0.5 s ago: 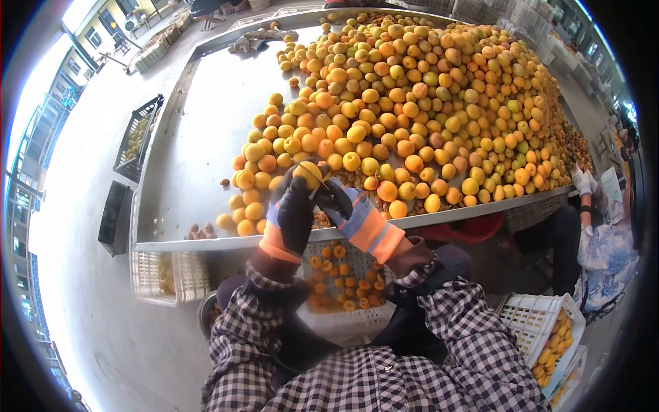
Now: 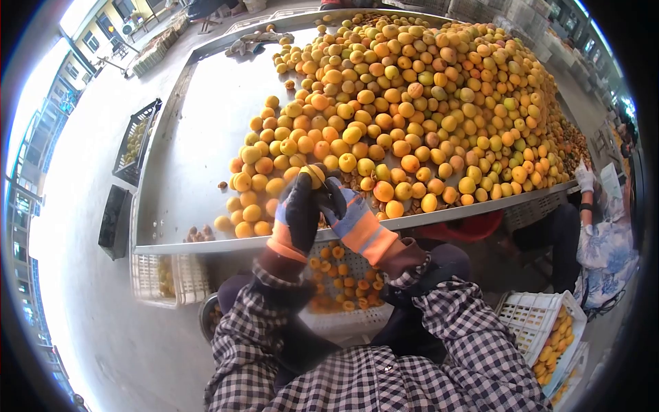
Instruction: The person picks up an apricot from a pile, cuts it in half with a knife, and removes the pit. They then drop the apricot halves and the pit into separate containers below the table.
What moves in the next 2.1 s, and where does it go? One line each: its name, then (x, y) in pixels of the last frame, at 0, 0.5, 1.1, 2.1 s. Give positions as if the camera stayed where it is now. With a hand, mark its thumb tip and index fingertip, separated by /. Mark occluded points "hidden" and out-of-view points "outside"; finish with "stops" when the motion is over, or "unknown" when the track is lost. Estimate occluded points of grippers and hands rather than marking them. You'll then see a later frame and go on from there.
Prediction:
yellow-orange apricot: (312, 176) (315, 176) (318, 178) (327, 174)
right hand: (320, 205)/(319, 188) (321, 204)/(320, 189) (323, 203)/(327, 165) (346, 195)/(333, 167)

